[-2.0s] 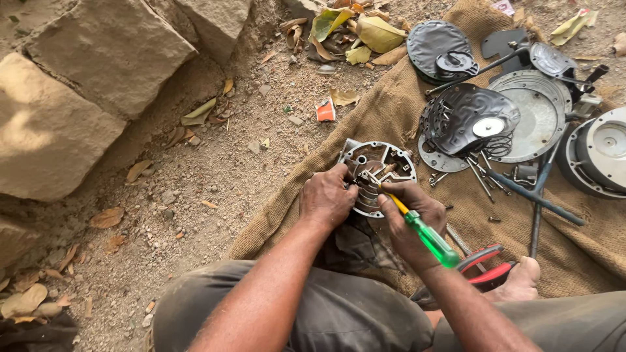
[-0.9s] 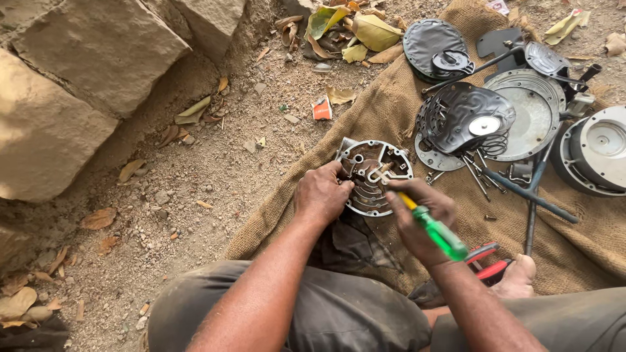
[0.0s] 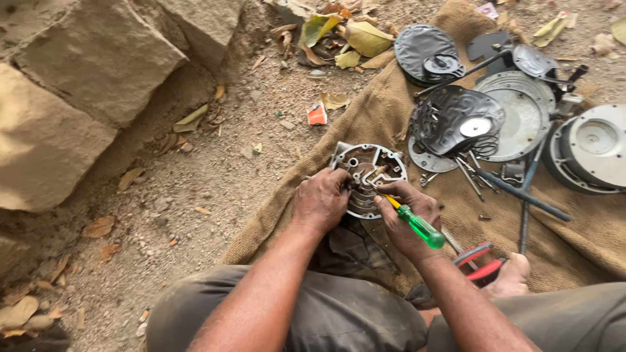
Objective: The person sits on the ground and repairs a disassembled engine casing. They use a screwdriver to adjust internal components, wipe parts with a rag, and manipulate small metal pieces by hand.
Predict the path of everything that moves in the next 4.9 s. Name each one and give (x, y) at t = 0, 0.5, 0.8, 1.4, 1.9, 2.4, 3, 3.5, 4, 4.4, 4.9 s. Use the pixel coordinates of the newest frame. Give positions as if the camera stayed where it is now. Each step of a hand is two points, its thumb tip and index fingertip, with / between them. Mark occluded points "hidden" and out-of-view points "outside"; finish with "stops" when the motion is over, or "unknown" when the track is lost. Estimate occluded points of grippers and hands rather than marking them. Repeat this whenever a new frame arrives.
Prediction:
green-handled screwdriver with yellow shaft: (407, 213) (414, 215) (410, 219) (403, 223) (396, 227) (397, 224) (405, 220) (393, 222) (407, 222) (411, 214) (419, 212)
right hand: (377, 197)/(383, 188) (381, 193)/(382, 189) (375, 197)/(377, 187) (371, 199)/(372, 188) (364, 202)/(367, 194) (366, 199)/(369, 192) (373, 195)/(376, 191) (362, 201)/(367, 195) (371, 193)/(377, 196) (373, 192)/(376, 203) (379, 185)/(378, 189)

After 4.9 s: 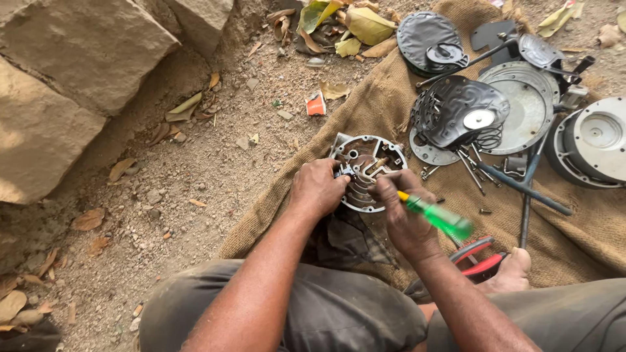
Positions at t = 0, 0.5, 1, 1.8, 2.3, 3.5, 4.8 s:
green-handled screwdriver with yellow shaft: (420, 205) (408, 203) (408, 204) (399, 208) (432, 197) (405, 199) (414, 196)
small metal lever with pivot pin: (345, 171) (346, 172) (351, 173) (356, 180) (344, 178) (348, 177) (349, 172)
right hand: (379, 178)/(378, 182) (376, 180)/(372, 179) (374, 180)/(378, 180) (374, 187)/(382, 180) (396, 175)/(392, 175) (362, 175)/(365, 168) (365, 172)/(368, 171)

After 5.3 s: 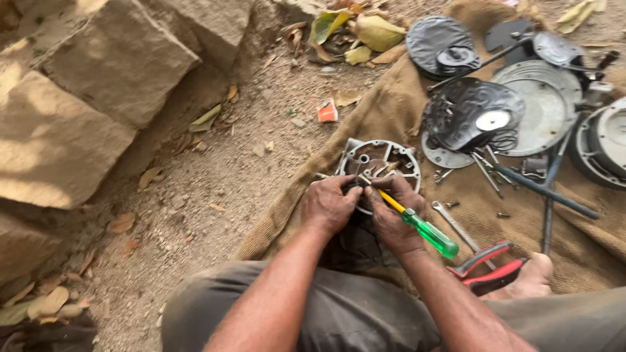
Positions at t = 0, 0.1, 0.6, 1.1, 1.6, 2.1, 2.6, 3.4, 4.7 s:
green-handled screwdriver with yellow shaft: (412, 217) (406, 218) (431, 199) (434, 196) (435, 187) (446, 192) (442, 190) (437, 178) (441, 185)
small metal lever with pivot pin: (356, 183) (353, 183) (357, 182) (355, 182) (357, 181) (361, 170) (361, 175) stops
left hand: (359, 190)/(352, 179) (358, 190)/(351, 178) (358, 190)/(353, 176) (358, 190)/(352, 179) (360, 190)/(355, 177) (360, 178)/(354, 162) (359, 185)/(362, 171) (360, 183)/(356, 178) (362, 182)/(360, 177)
right hand: (368, 188)/(372, 184) (366, 189)/(370, 186) (379, 179)/(382, 179) (379, 175)/(382, 177) (384, 173)/(386, 171) (391, 177)/(400, 170) (387, 174)/(389, 170) (382, 168)/(386, 176) (381, 186)/(384, 176)

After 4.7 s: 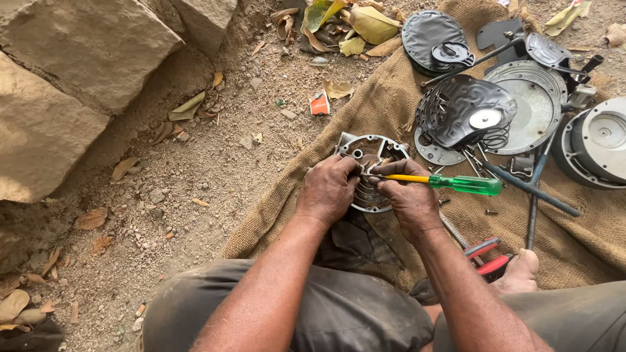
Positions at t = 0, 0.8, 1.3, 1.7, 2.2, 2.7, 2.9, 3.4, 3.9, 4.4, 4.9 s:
green-handled screwdriver with yellow shaft: (436, 182) (431, 171) (431, 175) (444, 177) (448, 169) (436, 170) (451, 168) (446, 169) (444, 169) (450, 163) (450, 162)
left hand: (358, 178)/(356, 172) (358, 177)/(356, 172) (358, 177)/(355, 171) (357, 177)/(354, 173) (359, 178)/(356, 174) (360, 172)/(360, 173) (358, 177)/(365, 161) (362, 182)/(355, 179) (361, 186)/(354, 185) (365, 197)/(362, 189) (364, 202)/(362, 190)
right hand: (377, 182)/(379, 171) (377, 173)/(383, 169) (379, 172)/(386, 170) (390, 167)/(394, 165) (387, 168)/(393, 167) (387, 165)/(393, 165) (391, 166)/(396, 168) (383, 170)/(388, 172) stops

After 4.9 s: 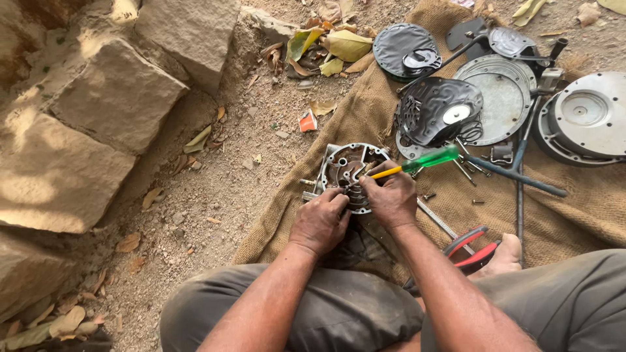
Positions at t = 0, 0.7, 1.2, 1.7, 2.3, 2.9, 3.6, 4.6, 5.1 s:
green-handled screwdriver with yellow shaft: (410, 166) (422, 163) (411, 163) (410, 145) (399, 156) stops
small metal lever with pivot pin: (346, 192) (345, 194) (345, 191) (348, 202) (353, 217) (356, 206) (377, 201) (367, 157) (367, 168)
left hand: (349, 213)/(346, 202) (347, 213)/(345, 202) (348, 214)/(346, 204) (326, 187)/(322, 190) (337, 201)/(339, 199) (343, 208)/(348, 210) (363, 210)/(374, 210) (355, 162)/(358, 167) (350, 163)/(352, 174)
right hand: (361, 178)/(369, 179) (369, 171)/(375, 173) (363, 175)/(370, 176) (386, 179)/(389, 170) (360, 235)/(357, 203) (363, 215)/(363, 201) (374, 206)/(375, 195) (374, 163)/(380, 156) (379, 181)/(379, 159)

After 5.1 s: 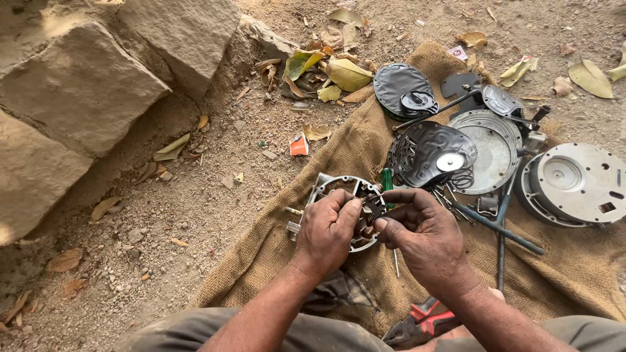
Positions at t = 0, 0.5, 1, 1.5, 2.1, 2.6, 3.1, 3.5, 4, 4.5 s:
small metal lever with pivot pin: (372, 207) (371, 208) (375, 205) (375, 205) (373, 204) (375, 202) (381, 201) (383, 210) (384, 214) (383, 217)
left hand: (356, 201)/(354, 211) (355, 198)/(356, 209) (362, 207)/(356, 209) (365, 203)/(361, 203) (360, 200)/(361, 211) (361, 203)/(357, 209) (365, 209)/(364, 210) (367, 213)/(364, 209) (369, 215)/(362, 210) (381, 221)/(376, 203)
right hand: (382, 223)/(384, 199) (382, 220)/(388, 185) (385, 219)/(391, 185) (384, 218)/(388, 184) (385, 219)/(391, 183) (386, 216)/(394, 178) (399, 215)/(395, 186) (399, 215)/(397, 197) (404, 214)/(400, 202) (401, 217)/(399, 205)

